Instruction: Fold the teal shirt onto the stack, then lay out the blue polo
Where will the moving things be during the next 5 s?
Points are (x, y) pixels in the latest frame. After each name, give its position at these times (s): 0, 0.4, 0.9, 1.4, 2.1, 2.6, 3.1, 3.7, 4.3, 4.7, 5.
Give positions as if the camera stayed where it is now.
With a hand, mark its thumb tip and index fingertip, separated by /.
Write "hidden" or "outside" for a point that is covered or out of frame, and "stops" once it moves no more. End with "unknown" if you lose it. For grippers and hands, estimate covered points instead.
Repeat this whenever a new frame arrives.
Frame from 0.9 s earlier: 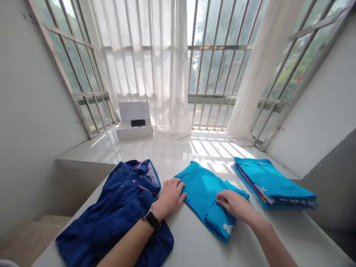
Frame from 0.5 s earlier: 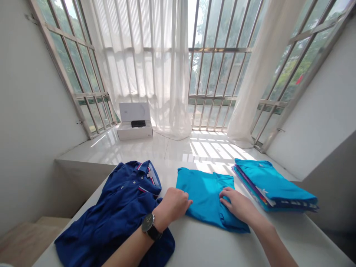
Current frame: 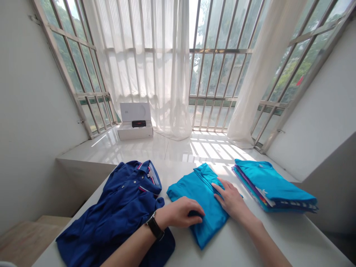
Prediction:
teal shirt with white logos: (201, 200) (203, 202) (205, 196) (205, 195) (199, 186) (198, 186) (198, 185) (197, 188) stops
left hand: (202, 222)/(206, 218) (198, 225)/(197, 200) (196, 230)/(200, 204) (197, 220)/(197, 208) (192, 214)/(192, 208) (193, 203)/(195, 197) (188, 225)/(198, 197) (185, 187)/(181, 192) (183, 187)/(176, 192) (182, 188)/(177, 189) (183, 189)/(186, 184)
right hand: (216, 193)/(212, 185) (222, 192)/(224, 190) (217, 187)/(214, 180) (218, 192)/(222, 195) (200, 217)/(202, 211) (214, 209)/(211, 211) (213, 198)/(212, 201) (213, 189)/(217, 195) (214, 190)/(219, 199) (216, 189)/(223, 201) (214, 189)/(212, 184)

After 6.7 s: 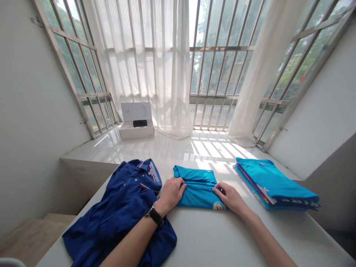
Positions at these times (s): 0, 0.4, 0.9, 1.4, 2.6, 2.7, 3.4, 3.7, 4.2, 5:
teal shirt with white logos: (198, 188) (198, 188) (200, 194) (200, 194) (199, 192) (199, 192) (201, 198) stops
left hand: (185, 185)/(184, 187) (186, 188)/(185, 189) (191, 193)/(187, 194) (190, 193)/(187, 194) (181, 186)/(182, 187) (182, 186)/(183, 188) (185, 191)/(184, 188) (185, 190)/(183, 176) (185, 191)/(187, 180) (186, 191)/(187, 182)
right hand: (213, 188)/(215, 192) (213, 190)/(212, 189) (213, 196)/(215, 198) (214, 193)/(216, 198) (216, 191)/(216, 194) (216, 191)/(215, 194) (217, 194)/(219, 195) (216, 193)/(216, 184) (215, 193)/(216, 185) (215, 194)/(214, 188)

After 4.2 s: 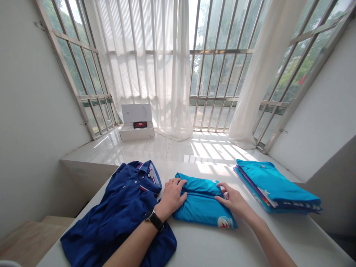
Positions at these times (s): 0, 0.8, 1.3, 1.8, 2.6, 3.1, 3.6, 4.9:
left hand: (186, 193)/(187, 182) (186, 194)/(187, 184) (187, 193)/(186, 184) (186, 192)/(186, 184) (184, 193)/(190, 186) (183, 193)/(190, 186) (188, 197)/(192, 186) (187, 195)/(188, 191)
right hand: (216, 196)/(216, 187) (216, 196)/(215, 190) (216, 198)/(216, 192) (215, 196)/(217, 194) (215, 198)/(217, 193) (215, 199)/(217, 192) (214, 197)/(216, 188) (214, 198)/(220, 195)

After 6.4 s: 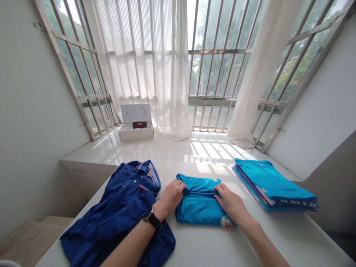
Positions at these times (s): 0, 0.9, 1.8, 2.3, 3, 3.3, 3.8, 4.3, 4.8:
left hand: (181, 191)/(189, 190) (184, 188)/(187, 180) (188, 189)/(188, 189) (190, 194)/(189, 195) (190, 197)/(189, 195) (191, 196)/(189, 194) (189, 194)/(190, 193) (191, 196)/(190, 196) (190, 196)/(189, 196)
right hand: (216, 193)/(214, 193) (217, 193)/(216, 194) (207, 204)/(207, 202) (208, 198)/(210, 202) (212, 192)/(210, 195) (211, 192)/(210, 194) (212, 195)/(212, 200) (221, 196)/(218, 196) (223, 193)/(220, 197)

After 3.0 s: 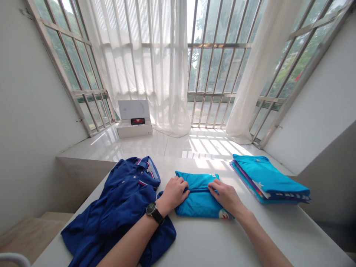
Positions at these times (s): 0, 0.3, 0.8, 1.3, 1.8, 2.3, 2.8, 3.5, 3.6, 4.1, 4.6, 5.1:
left hand: (189, 191)/(188, 189) (190, 190)/(188, 189) (188, 189)/(189, 188) (190, 190)/(189, 191) (189, 191)/(187, 190) (189, 190)/(187, 190) (185, 183)/(182, 186) (190, 197)/(187, 196) (191, 193)/(188, 193) (189, 193)/(187, 192) (189, 192)/(187, 191) (186, 188)/(185, 189)
right hand: (210, 187)/(208, 189) (209, 186)/(208, 188) (210, 190)/(210, 194) (219, 190)/(216, 190) (221, 187)/(218, 191) (221, 191)/(220, 193) (210, 191)/(211, 194) (209, 195)/(209, 194) (209, 196)/(211, 195) (211, 195)/(219, 198) (212, 191)/(218, 192) (211, 187)/(214, 189)

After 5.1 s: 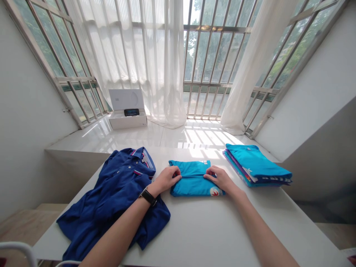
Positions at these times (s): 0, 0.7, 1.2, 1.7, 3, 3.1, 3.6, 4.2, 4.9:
teal shirt with white logos: (193, 179) (198, 173) (198, 173) (198, 173) (193, 193) (194, 190) (191, 186) stops
left hand: (181, 176)/(180, 177) (180, 183)/(179, 178) (171, 178)/(175, 181) (178, 177)/(175, 182) (187, 201)/(190, 180) (185, 195)/(189, 180) (187, 182)/(189, 178) (188, 183)/(191, 179) (176, 172)/(175, 165)
right hand: (204, 174)/(207, 176) (209, 170)/(213, 174) (209, 170)/(213, 174) (208, 171)/(213, 175) (200, 182)/(204, 184) (201, 182)/(206, 186) (195, 179)/(199, 182) (192, 181)/(189, 178) (192, 182)/(191, 171)

